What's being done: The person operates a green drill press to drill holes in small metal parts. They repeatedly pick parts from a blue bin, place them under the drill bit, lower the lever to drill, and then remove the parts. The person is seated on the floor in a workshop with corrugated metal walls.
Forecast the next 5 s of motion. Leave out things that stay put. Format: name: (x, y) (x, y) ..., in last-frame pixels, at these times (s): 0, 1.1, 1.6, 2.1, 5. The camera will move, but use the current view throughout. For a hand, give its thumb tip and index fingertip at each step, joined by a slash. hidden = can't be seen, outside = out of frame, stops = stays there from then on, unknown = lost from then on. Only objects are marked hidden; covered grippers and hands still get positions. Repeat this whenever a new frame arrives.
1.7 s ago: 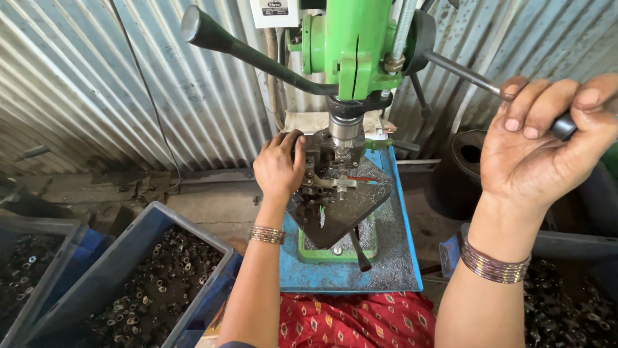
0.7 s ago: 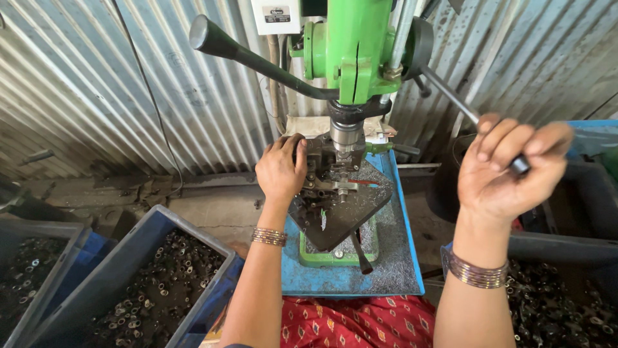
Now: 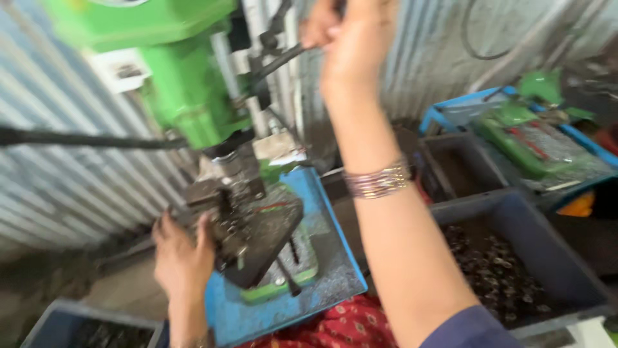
drill press feed lever with black knob: (290, 54) (294, 55) (288, 53) (308, 42) (310, 56)
left hand: (207, 216)/(165, 209) (308, 224)/(322, 224) (323, 231)/(315, 214) (297, 234)/(269, 213) (254, 212)/(262, 202)
right hand: outside/(346, 12) outside/(315, 4) outside/(316, 22) outside/(368, 28) (386, 5)/(372, 50)

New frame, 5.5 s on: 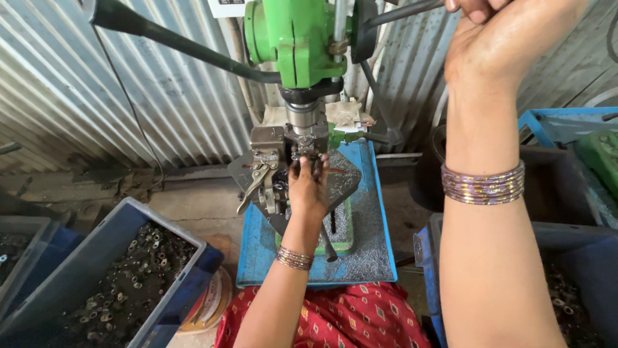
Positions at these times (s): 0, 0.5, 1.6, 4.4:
drill press feed lever with black knob: (421, 7) (426, 6) (405, 44) hidden
metal toggle clamp: (263, 178) (276, 189) (269, 169) (269, 169)
left hand: (303, 159)/(306, 155) (249, 147)/(236, 133) (257, 132)/(248, 122) (270, 128)/(259, 120)
right hand: outside/(508, 14) outside/(519, 9) (542, 27)/(467, 90) unknown

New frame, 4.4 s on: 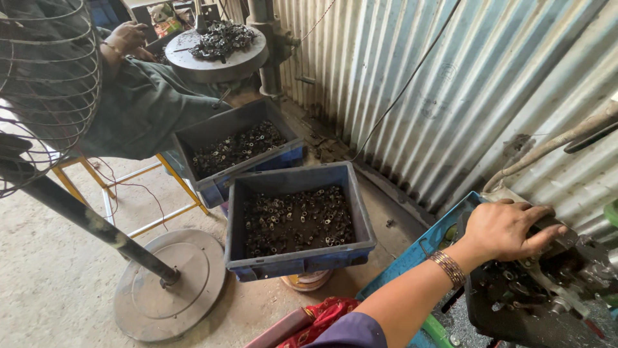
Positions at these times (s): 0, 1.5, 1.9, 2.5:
left hand: (561, 235)/(544, 214) (575, 233)/(555, 211) (571, 233)/(552, 211) (559, 226)/(546, 209)

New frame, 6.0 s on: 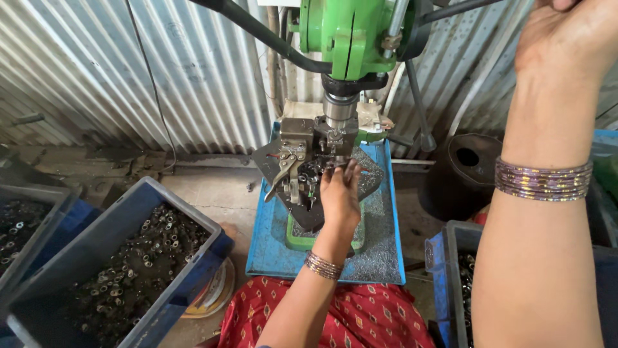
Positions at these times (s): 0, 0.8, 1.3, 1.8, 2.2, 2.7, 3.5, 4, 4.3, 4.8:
drill press feed lever with black knob: hidden (485, 1) (496, 8) (476, 42) (474, 46) (473, 43) (467, 38) (467, 34) (462, 36) (452, 41)
metal toggle clamp: (288, 170) (290, 168) (302, 160) stops
left hand: (336, 166)/(339, 162) (299, 158)/(298, 145) (291, 118)/(285, 110) (288, 117)/(284, 111) (287, 116)/(284, 110) (287, 114)/(287, 108) (282, 112)/(282, 106) (282, 112)/(282, 107) (280, 112)/(282, 107) (277, 114)/(276, 108)

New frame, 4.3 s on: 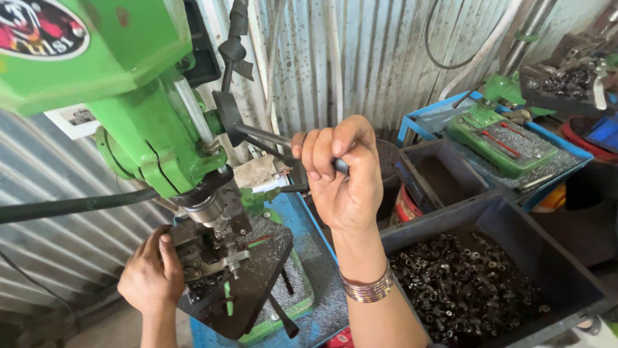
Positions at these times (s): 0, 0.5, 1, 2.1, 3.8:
drill press feed lever with black knob: (278, 140) (272, 146) (279, 144) (286, 146) (292, 88)
left hand: (164, 234)/(165, 225) (162, 238)/(159, 229) (166, 234)/(160, 225) (165, 232)/(161, 225) (326, 271)/(292, 250)
right hand: (341, 141)/(341, 153) (338, 148)/(336, 160) (353, 147)/(345, 161) (361, 144)/(355, 157) (357, 18)/(359, 70)

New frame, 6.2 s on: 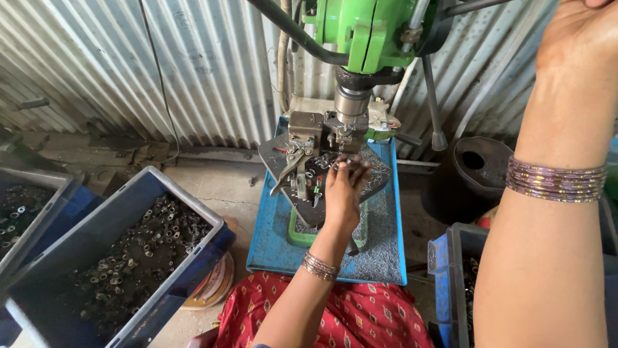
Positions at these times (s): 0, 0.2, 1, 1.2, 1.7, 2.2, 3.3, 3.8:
drill press feed lever with black knob: hidden (493, 2) outside outside (516, 6) (509, 24) (509, 19) (509, 19)
metal toggle clamp: (294, 164) (294, 164) (293, 161) (311, 167) (310, 156) stops
left hand: (341, 161)/(349, 157) (333, 157)/(344, 154) (324, 167)/(319, 148) (294, 121)/(280, 103) (306, 115)/(295, 104) (301, 110)/(292, 99) (297, 104)/(291, 96) (296, 102)/(291, 94)

